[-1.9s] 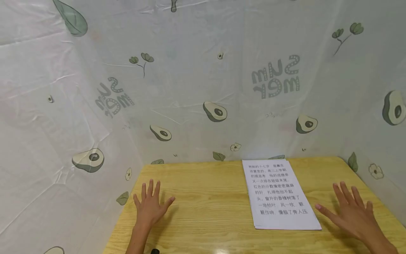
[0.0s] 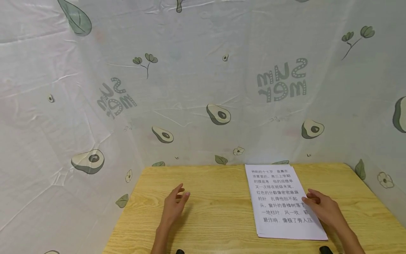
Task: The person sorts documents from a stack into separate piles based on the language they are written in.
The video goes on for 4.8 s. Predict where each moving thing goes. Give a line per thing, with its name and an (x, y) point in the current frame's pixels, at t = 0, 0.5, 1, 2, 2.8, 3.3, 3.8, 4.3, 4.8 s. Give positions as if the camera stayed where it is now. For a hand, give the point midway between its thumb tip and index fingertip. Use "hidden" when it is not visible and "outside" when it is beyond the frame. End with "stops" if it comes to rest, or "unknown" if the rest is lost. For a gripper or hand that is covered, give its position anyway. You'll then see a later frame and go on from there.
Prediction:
stack of printed papers: (285, 200) (279, 200) (261, 200) (237, 203) (237, 205) stops
white sheet with Chinese text: (285, 200) (279, 200) (261, 200) (236, 202) (236, 205) (236, 204) (236, 204) stops
left hand: (190, 188) (200, 190) (210, 190) (216, 196) (214, 199) (216, 198) (216, 199) stops
right hand: (310, 192) (303, 194) (286, 195) (262, 199) (262, 200) (261, 198) (261, 201) stops

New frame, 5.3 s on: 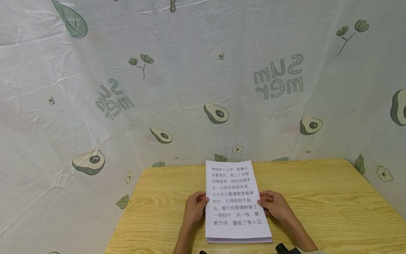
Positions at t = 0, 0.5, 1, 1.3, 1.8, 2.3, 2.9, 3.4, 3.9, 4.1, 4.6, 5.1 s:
white sheet with Chinese text: (235, 198) (225, 196) (210, 198) (201, 199) (190, 200) (184, 201) (182, 202) stops
left hand: (212, 197) (204, 195) (190, 196) (181, 196) (172, 197) (165, 197) (164, 198) (164, 198) (161, 196) (166, 195) (188, 194) (207, 193)
right hand: (261, 198) (254, 195) (238, 196) (229, 197) (218, 198) (211, 201) (209, 201) (209, 201) (212, 199) (217, 197) (237, 196) (251, 195)

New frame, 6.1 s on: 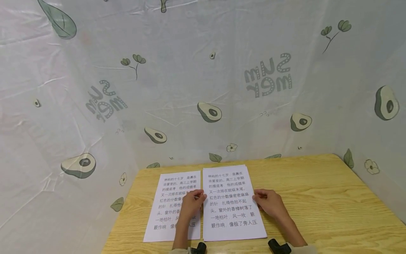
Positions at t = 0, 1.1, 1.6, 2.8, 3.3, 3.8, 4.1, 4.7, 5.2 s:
white sheet with Chinese text: (232, 202) (232, 200) (231, 200) (230, 190) (227, 192) (212, 197) (203, 199) (188, 201) (179, 202)
left hand: (209, 194) (211, 192) (213, 193) (206, 188) (203, 189) (190, 191) (182, 194) (168, 195) (159, 196)
right hand: (258, 194) (256, 193) (255, 193) (258, 188) (255, 188) (240, 193) (231, 195) (216, 197) (206, 198)

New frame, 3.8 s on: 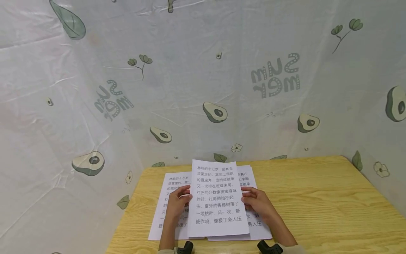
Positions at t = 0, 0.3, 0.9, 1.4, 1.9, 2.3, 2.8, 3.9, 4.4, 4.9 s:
white sheet with Chinese text: (216, 197) (208, 199) (193, 200) (184, 201) (181, 201) stops
left hand: (195, 191) (187, 193) (173, 194) (164, 195) (162, 196) (162, 197) (161, 195) (196, 193) (212, 192) (211, 193)
right hand: (245, 193) (236, 195) (220, 197) (210, 198) (207, 199) (207, 201) (207, 199) (237, 193) (261, 191) (267, 194)

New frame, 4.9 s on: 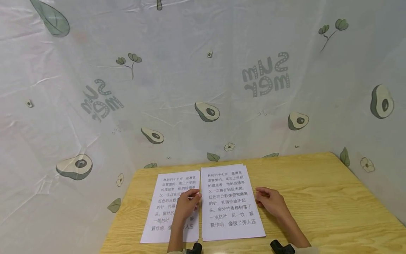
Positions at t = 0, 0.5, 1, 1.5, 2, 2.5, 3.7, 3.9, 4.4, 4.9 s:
white sheet with Chinese text: (230, 201) (230, 201) (230, 201) (230, 199) (231, 199) (231, 195) (229, 190) (225, 191) (202, 195) (189, 200)
left hand: (205, 193) (206, 195) (207, 196) (210, 193) (211, 194) (209, 191) (205, 188) (202, 190) (182, 192) (168, 197)
right hand: (259, 192) (257, 194) (256, 195) (254, 193) (255, 194) (258, 189) (256, 187) (252, 188) (232, 191) (218, 197)

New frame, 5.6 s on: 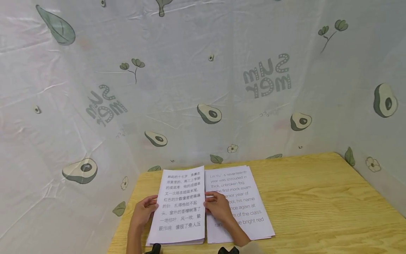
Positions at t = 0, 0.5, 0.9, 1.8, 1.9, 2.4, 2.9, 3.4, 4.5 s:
left hand: (161, 200) (160, 201) (158, 201) (193, 193) (198, 193) (210, 192) (211, 193) (211, 195) (214, 195)
right hand: (208, 199) (206, 201) (205, 200) (239, 194) (242, 194) (258, 190) (262, 192) (263, 194) (257, 192)

